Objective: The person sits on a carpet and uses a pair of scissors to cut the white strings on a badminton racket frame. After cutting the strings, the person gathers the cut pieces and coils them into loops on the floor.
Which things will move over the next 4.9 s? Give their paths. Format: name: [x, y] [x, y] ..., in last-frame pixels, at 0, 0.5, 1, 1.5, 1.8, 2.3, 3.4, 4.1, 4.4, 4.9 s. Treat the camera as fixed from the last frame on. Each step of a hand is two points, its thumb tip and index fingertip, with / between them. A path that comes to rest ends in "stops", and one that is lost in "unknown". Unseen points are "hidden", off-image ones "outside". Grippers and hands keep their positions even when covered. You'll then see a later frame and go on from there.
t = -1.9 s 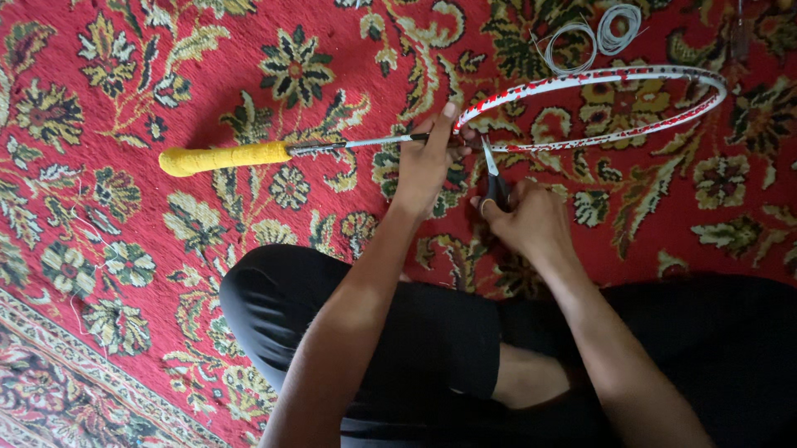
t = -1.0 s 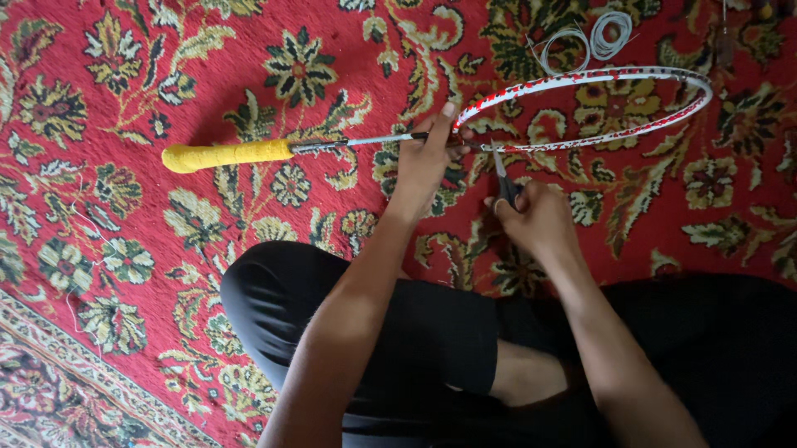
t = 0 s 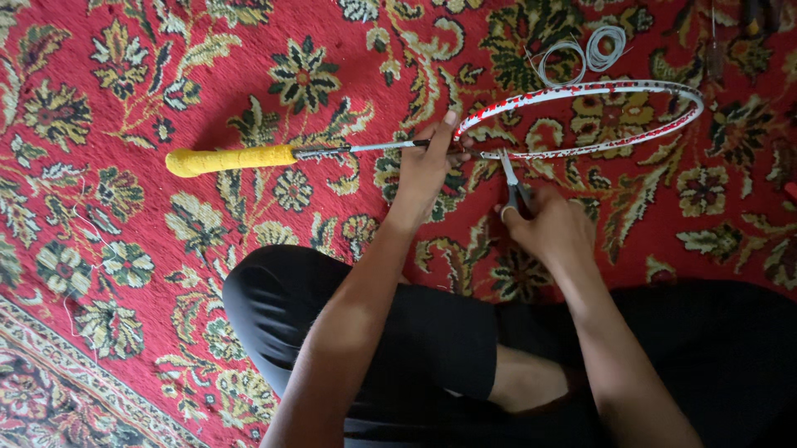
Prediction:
red and white badminton racket with yellow grip: [430, 143] [428, 134] [420, 122] [511, 151] [511, 151] [424, 118] [428, 67] [399, 74] stops
black-handled scissors: [514, 190] [562, 205] [615, 193] [649, 179] stops
large coil of white string: [562, 66] [562, 66] [562, 66] [562, 66] [562, 66] [562, 66] [562, 66] [529, 141] [516, 173] [545, 145]
small thick coil of white string: [606, 44] [606, 44] [606, 44] [606, 44] [606, 44] [606, 44] [606, 44] [573, 127] [545, 162] [553, 144]
left hand: [454, 111]/[465, 135] [422, 103]/[454, 115] [442, 123]/[441, 128] [667, 319]/[654, 298] [723, 347]/[721, 308] [414, 136]/[421, 108] [531, 94]/[532, 41] [588, 144]/[596, 123] [542, 159]/[554, 133] [545, 142]/[535, 129]
right hand: [503, 212]/[530, 213] [543, 234]/[563, 241] [621, 227]/[623, 220] [709, 176]/[711, 167] [693, 162]/[700, 154] [617, 154]/[632, 143] [643, 141]/[642, 139] [649, 147]/[636, 149] [565, 181]/[568, 180] [601, 156]/[600, 150]

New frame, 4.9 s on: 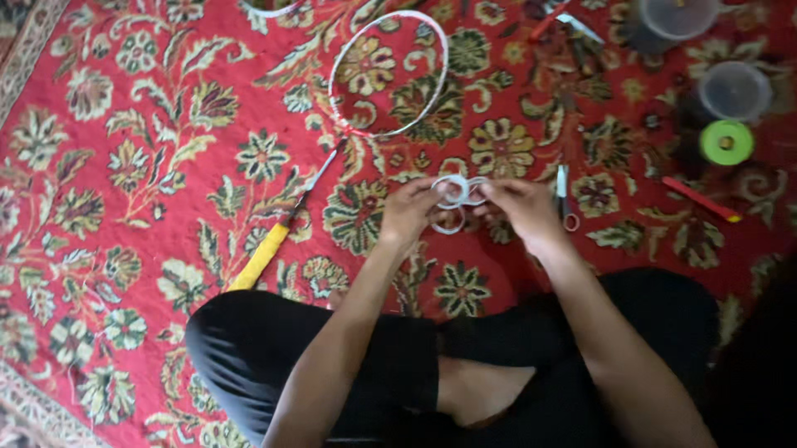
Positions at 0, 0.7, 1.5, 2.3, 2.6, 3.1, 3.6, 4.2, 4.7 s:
large coil of white string: [452, 190] [425, 205] [401, 195] [469, 188] [462, 192] [458, 184] [436, 185] [452, 209] [412, 177]
small thick coil of white string: [453, 188] [433, 200] [413, 191] stops
small loose coil of white string: [478, 190] [482, 171] stops
left hand: [444, 188]/[438, 180] [428, 194]/[437, 182] [397, 187]/[394, 183] [430, 209]/[438, 211] [416, 187]/[434, 181] [437, 187]/[436, 181] [414, 182]/[418, 182] [436, 194]/[447, 200] [374, 159]/[409, 150]
right hand: [479, 187]/[482, 183] [487, 174]/[489, 171] [493, 196]/[484, 185] [476, 205]/[474, 201] [484, 187]/[483, 191] [452, 208]/[453, 198] [465, 210]/[460, 187] [472, 203]/[467, 200] [496, 194]/[479, 206]

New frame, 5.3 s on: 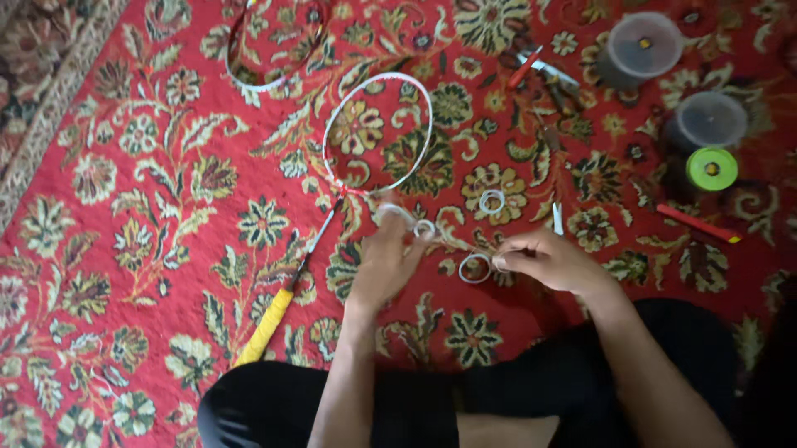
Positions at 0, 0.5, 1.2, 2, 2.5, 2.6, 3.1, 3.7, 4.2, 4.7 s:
large coil of white string: [395, 219] [351, 222] [461, 264] [339, 220] [416, 234] [401, 231] [340, 238] [426, 240] [344, 222] [415, 245]
left hand: [433, 238]/[417, 230] [387, 244]/[369, 232] [469, 285]/[481, 284] [366, 238]/[357, 243] [450, 255]/[441, 235] [407, 237]/[415, 241] [355, 248]/[356, 253] [428, 249]/[447, 225] [323, 217]/[337, 213] [434, 257]/[441, 260]
right hand: [503, 267]/[496, 273] [589, 189]/[609, 187] [471, 267]/[446, 264] [594, 228]/[597, 225] [492, 258]/[495, 237] [515, 252]/[506, 244] [658, 203]/[652, 204] [499, 246]/[492, 255] [704, 209]/[706, 209] [490, 268]/[484, 269]

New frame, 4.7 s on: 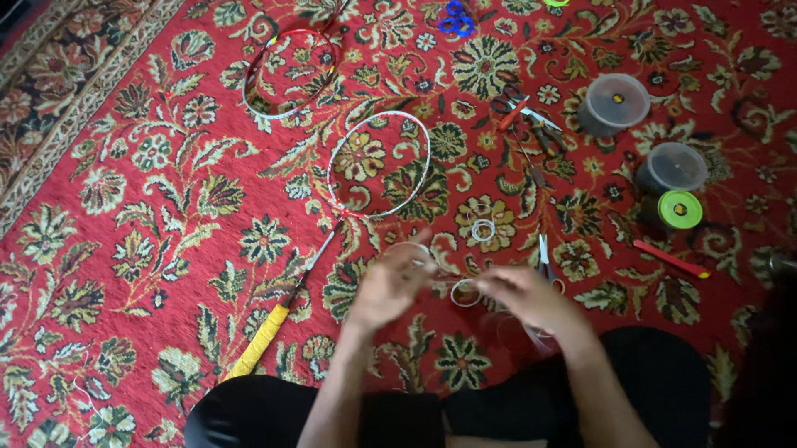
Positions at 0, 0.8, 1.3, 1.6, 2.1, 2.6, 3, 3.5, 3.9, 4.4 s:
large coil of white string: [411, 261] [406, 306] [423, 297] [440, 309] [434, 307] [415, 260] [407, 304] [347, 297] stops
small thick coil of white string: [417, 254] [417, 254] [417, 254] [417, 254] [417, 254] [417, 254] [417, 254] [417, 254] [416, 253] [446, 269]
left hand: [429, 270]/[435, 273] [313, 296]/[312, 305] [376, 286]/[381, 281] [430, 304]/[439, 290] [384, 273]/[360, 239] [253, 288]/[268, 286] [360, 257]/[346, 248] [411, 263]/[404, 245] [415, 260]/[414, 251] [449, 272]/[448, 266]
right hand: [479, 284]/[474, 287] [546, 243]/[542, 237] [521, 265]/[512, 261] [471, 303]/[463, 296] [456, 296]/[447, 292] [588, 240]/[590, 236] [497, 299]/[500, 300] [485, 273]/[488, 268] [475, 268]/[472, 255] [464, 273]/[459, 262]

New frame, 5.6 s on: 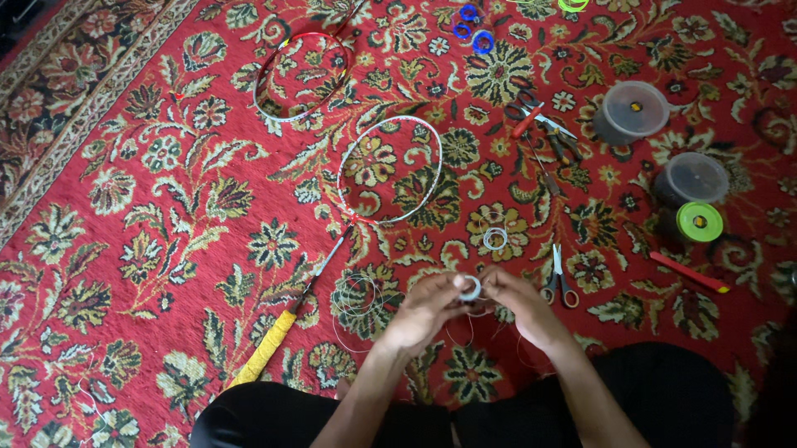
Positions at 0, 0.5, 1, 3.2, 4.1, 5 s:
small thick coil of white string: [468, 287] [475, 282] [477, 297] [434, 266] [468, 303] [462, 262]
left hand: [465, 278]/[472, 290] [466, 274]/[478, 280] [473, 279]/[473, 295] [426, 250]/[433, 258] [466, 294]/[463, 302] [462, 272]/[459, 267]
right hand: [491, 293]/[482, 302] [476, 299]/[474, 289] [482, 297]/[473, 293] outside [474, 305]/[468, 295] [514, 259]/[503, 266]

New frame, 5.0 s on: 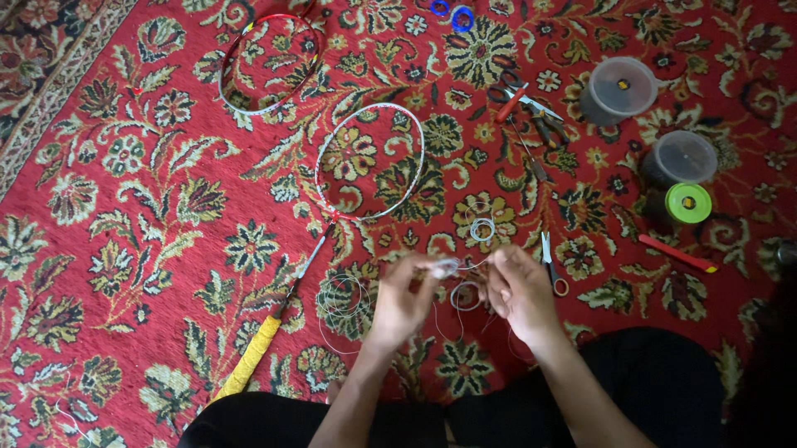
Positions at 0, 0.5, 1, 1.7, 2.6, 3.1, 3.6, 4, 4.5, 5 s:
small thick coil of white string: [445, 268] [449, 269] [447, 270] [430, 266] [461, 291] [446, 290] [392, 237] [374, 232] [460, 299] [464, 311]
left hand: [447, 271]/[443, 266] [445, 265]/[442, 272] [436, 264]/[439, 269] [422, 262]/[433, 272] [452, 284]/[454, 293] [440, 286]/[450, 290] [372, 243]/[390, 235] [363, 229]/[383, 231] [454, 289]/[465, 301] [460, 303]/[463, 309]
right hand: [500, 256]/[488, 263] [454, 294]/[461, 260] [468, 279]/[464, 287] [509, 260]/[500, 257] [511, 270]/[513, 283] [515, 269]/[505, 270] [502, 247]/[495, 248] [502, 284]/[497, 299] [483, 265]/[472, 252] [469, 300]/[452, 285]

